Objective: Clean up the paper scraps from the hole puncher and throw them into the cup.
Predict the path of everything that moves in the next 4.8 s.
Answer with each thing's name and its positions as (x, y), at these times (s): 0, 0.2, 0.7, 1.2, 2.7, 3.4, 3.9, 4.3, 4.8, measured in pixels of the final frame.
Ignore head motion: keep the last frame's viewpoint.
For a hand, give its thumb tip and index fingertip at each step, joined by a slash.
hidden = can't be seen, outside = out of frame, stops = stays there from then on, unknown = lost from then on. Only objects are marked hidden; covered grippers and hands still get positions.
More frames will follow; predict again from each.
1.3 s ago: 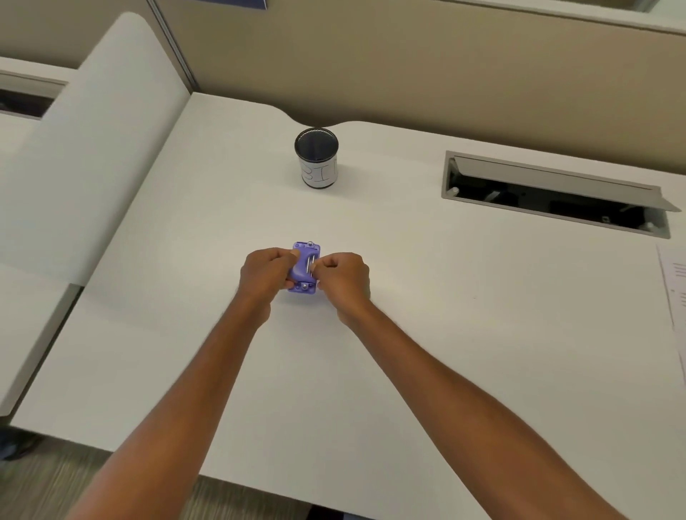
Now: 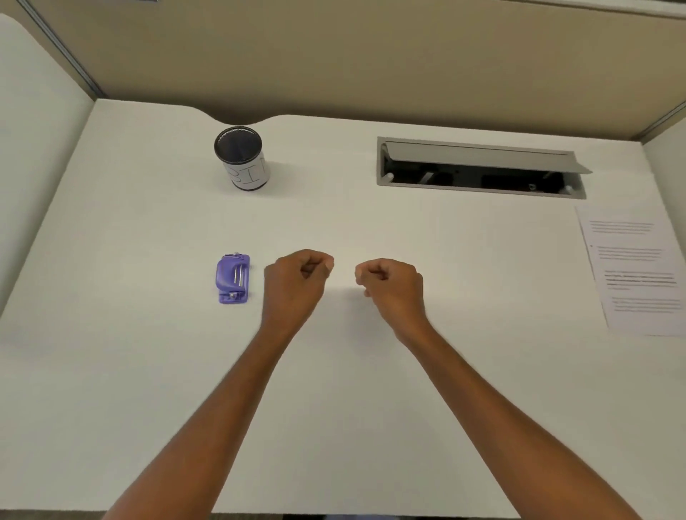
tiny white paper scrap: hidden hidden hidden hidden hidden (415, 259) (331, 182) (260, 125) (247, 135)
tiny white paper scrap: hidden hidden hidden hidden (418, 312) hidden hidden (221, 134) (228, 141)
left hand: (325, 262)/(330, 264) (386, 289)/(391, 290) (419, 318)/(416, 319) (426, 317)/(423, 318) (411, 310)/(410, 314) (385, 262)/(388, 270) (288, 178)/(293, 192) (219, 136)/(223, 145) (223, 140)/(224, 150)
right hand: (366, 276)/(356, 278) (432, 282)/(425, 283) (471, 305)/(464, 305) (456, 301)/(451, 301) (431, 275)/(433, 279) (413, 261)/(418, 264) (330, 186)/(336, 191) (265, 129)/(279, 127) (252, 137)/(262, 135)

